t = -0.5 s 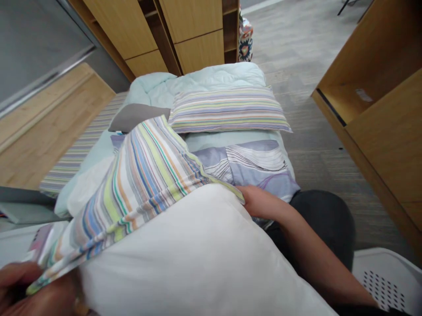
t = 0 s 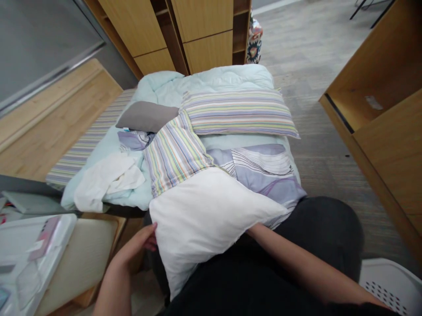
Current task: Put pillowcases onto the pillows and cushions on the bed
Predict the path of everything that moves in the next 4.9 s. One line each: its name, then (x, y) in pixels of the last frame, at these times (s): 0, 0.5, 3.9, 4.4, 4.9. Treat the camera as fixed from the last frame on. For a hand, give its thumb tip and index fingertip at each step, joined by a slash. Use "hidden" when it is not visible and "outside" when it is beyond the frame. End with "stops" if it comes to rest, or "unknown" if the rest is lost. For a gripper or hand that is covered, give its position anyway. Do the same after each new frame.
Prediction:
striped pillowcase: (177, 154) (174, 144) (177, 148) (177, 154) (179, 154)
white pillow insert: (208, 215) (205, 176) hidden (227, 176) (227, 174)
left hand: (159, 222)/(161, 231) (160, 192)/(161, 186) unknown

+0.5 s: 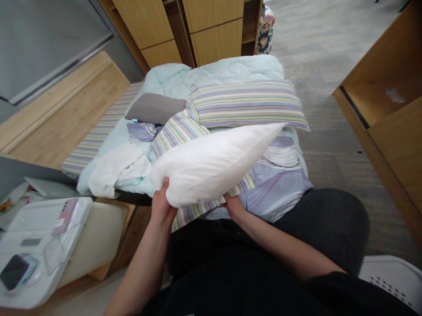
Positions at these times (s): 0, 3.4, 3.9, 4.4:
striped pillowcase: (181, 134) (185, 138) (184, 144) (186, 143)
white pillow insert: (211, 165) hidden (233, 166) (233, 164)
right hand: (221, 189)/(219, 184) (206, 212)/(206, 203) (219, 194)/(214, 184) (224, 192)/(220, 176)

